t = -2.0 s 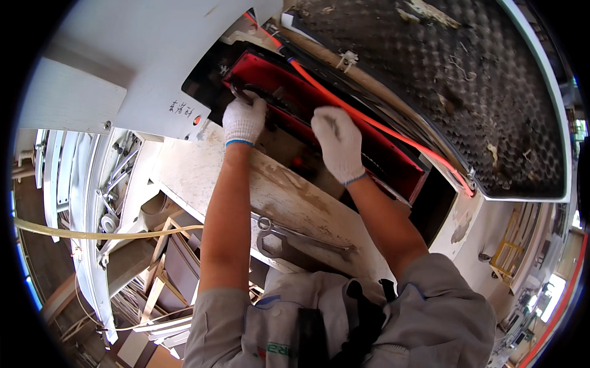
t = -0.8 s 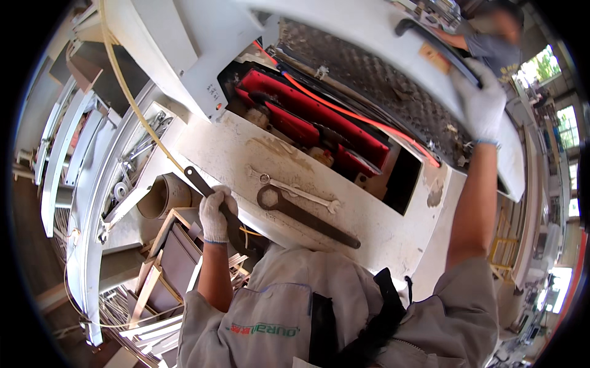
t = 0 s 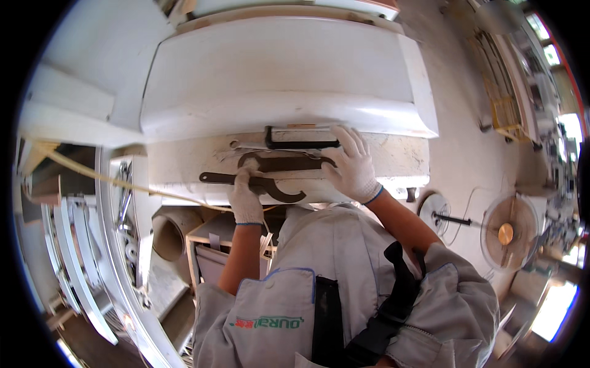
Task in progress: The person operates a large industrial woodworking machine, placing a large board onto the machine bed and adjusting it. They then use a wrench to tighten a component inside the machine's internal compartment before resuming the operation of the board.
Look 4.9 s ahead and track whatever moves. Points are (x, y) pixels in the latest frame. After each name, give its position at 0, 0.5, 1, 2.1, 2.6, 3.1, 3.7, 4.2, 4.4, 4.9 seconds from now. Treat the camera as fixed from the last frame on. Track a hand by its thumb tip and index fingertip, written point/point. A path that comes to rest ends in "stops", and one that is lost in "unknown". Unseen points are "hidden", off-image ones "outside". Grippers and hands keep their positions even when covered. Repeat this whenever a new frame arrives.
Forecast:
white hinged machine cover with black handle: (286, 85) (331, 71) stops
dark hook wrench: (254, 184) (376, 152) (376, 152) hidden hidden hidden hidden hidden hidden hidden
left hand: (246, 173)/(254, 170) (349, 164)/(346, 159) (427, 175)/(425, 167) (480, 61)/(478, 58) (440, 58)/(437, 58) (440, 9)/(439, 11) (402, 18)/(401, 21) outside outside outside
right hand: (330, 163)/(329, 152) (401, 211)/(406, 205) (450, 239)/(451, 237) (481, 130)/(479, 133) (494, 54)/(493, 55) (473, 70)/(471, 72) outside outside outside outside

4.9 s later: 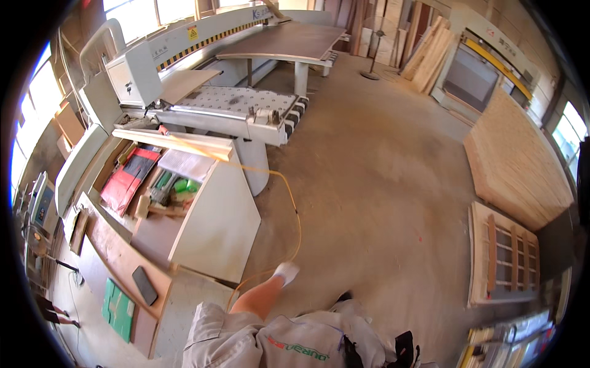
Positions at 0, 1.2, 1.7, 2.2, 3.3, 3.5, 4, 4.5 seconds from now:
large beige laminated board: (187, 84) (187, 84) (187, 84) (191, 82) (180, 82) (177, 98) stops
left hand: (292, 272)/(292, 272) (307, 79)/(303, 79) (252, 86)/(242, 88) (216, 98)/(199, 98) (199, 92)/(185, 96) (177, 87)/(166, 90) (156, 90)/(148, 85) (158, 94)/(151, 91)
right hand: (387, 330)/(388, 330) (350, 101)/(350, 101) (258, 71)/(255, 73) (209, 83)/(209, 87) (199, 85)/(199, 89) stops

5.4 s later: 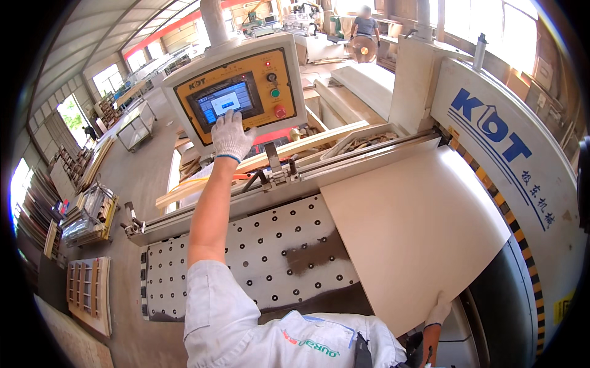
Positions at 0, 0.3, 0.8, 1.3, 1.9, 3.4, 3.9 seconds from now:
large beige laminated board: (418, 230) (417, 230) (418, 229) (422, 228) (434, 231) (423, 216) (431, 224)
left hand: (252, 130)/(237, 114) (251, 135)/(235, 118) (244, 129)/(229, 116) (329, 193)/(326, 171) (360, 234)/(357, 215) (345, 129)/(337, 113) (427, 184)/(420, 167)
right hand: (443, 291)/(445, 286) (443, 291)/(444, 287) (443, 291)/(445, 286) (440, 292)/(443, 287) (438, 294)/(439, 292) (414, 254)/(438, 237) (411, 251)/(432, 237)

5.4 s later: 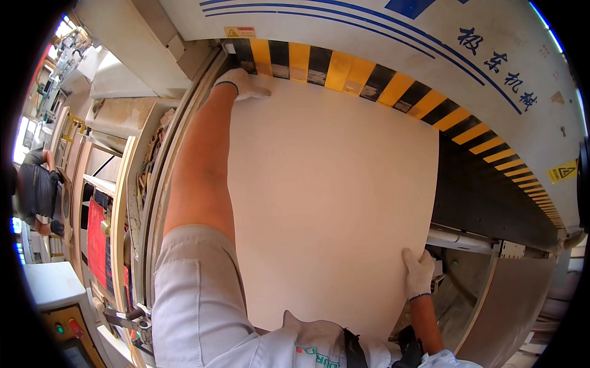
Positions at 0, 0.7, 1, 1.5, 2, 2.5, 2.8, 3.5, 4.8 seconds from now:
large beige laminated board: (318, 198) (319, 197) (320, 197) (324, 201) (320, 219) (314, 230) (325, 243) (322, 223) (306, 324)
left hand: (268, 96)/(241, 88) (267, 95)/(242, 87) (267, 96)/(241, 86) (272, 101)/(253, 84) (308, 254)/(286, 230) (366, 334)/(346, 333) (370, 324)/(364, 313) (362, 320)/(359, 311) (368, 367)/outside
right hand: (407, 250)/(410, 246) (407, 250)/(410, 246) (407, 250)/(409, 246) (401, 245)/(407, 245) (400, 242)/(394, 239) (396, 233)/(390, 237) (397, 228)/(391, 231) (399, 215)/(393, 214) (418, 233)/(406, 230)

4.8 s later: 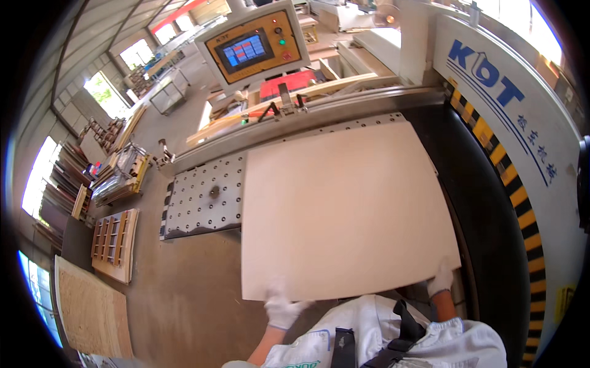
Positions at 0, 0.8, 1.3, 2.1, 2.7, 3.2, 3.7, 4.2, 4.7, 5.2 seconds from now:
large beige laminated board: (346, 212) (314, 100) (277, 60) (297, 45) (300, 53) (317, 27) (313, 33) (308, 43) (311, 34) (336, 26)
narrow particleboard offcut strip: hidden hidden hidden (451, 166) (456, 75) (373, 23) (356, 35) (355, 44) (357, 31) (352, 25)
left hand: (311, 299)/(284, 277) (197, 113)/(200, 100) (202, 31)/(193, 13) outside outside outside outside outside outside outside
right hand: (446, 260)/(440, 256) (399, 172)/(396, 163) (489, 164)/(495, 175) (455, 208)/(455, 202) (455, 78)/(465, 68) (365, 2)/(359, 3) (340, 27)/(339, 27) (357, 104)/(353, 102) (354, 75)/(352, 75) (359, 61)/(355, 72)

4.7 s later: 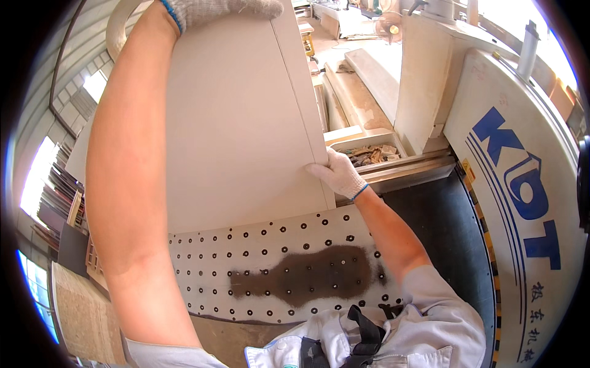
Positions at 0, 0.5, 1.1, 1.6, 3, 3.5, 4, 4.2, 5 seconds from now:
large beige laminated board: (217, 129) (236, 134) (239, 129) (239, 129) (235, 140) (248, 133) (226, 123) (227, 123) (231, 128)
narrow particleboard offcut strip: (309, 101) (296, 92) (294, 107) (295, 107) (296, 108) (294, 93) (297, 88) (297, 83) (299, 96)
left hand: (280, 12)/outside outside outside outside outside (254, 2)/outside (253, 5)/outside (257, 6)/outside (262, 18)/outside
right hand: (310, 166)/(311, 158) (318, 144)/(314, 158) (311, 137)/(300, 159) (311, 137)/(305, 163) (311, 154)/(306, 161) (313, 156)/(307, 160) (283, 96)/(281, 108) (279, 80)/(277, 98) (299, 133)/(298, 129)

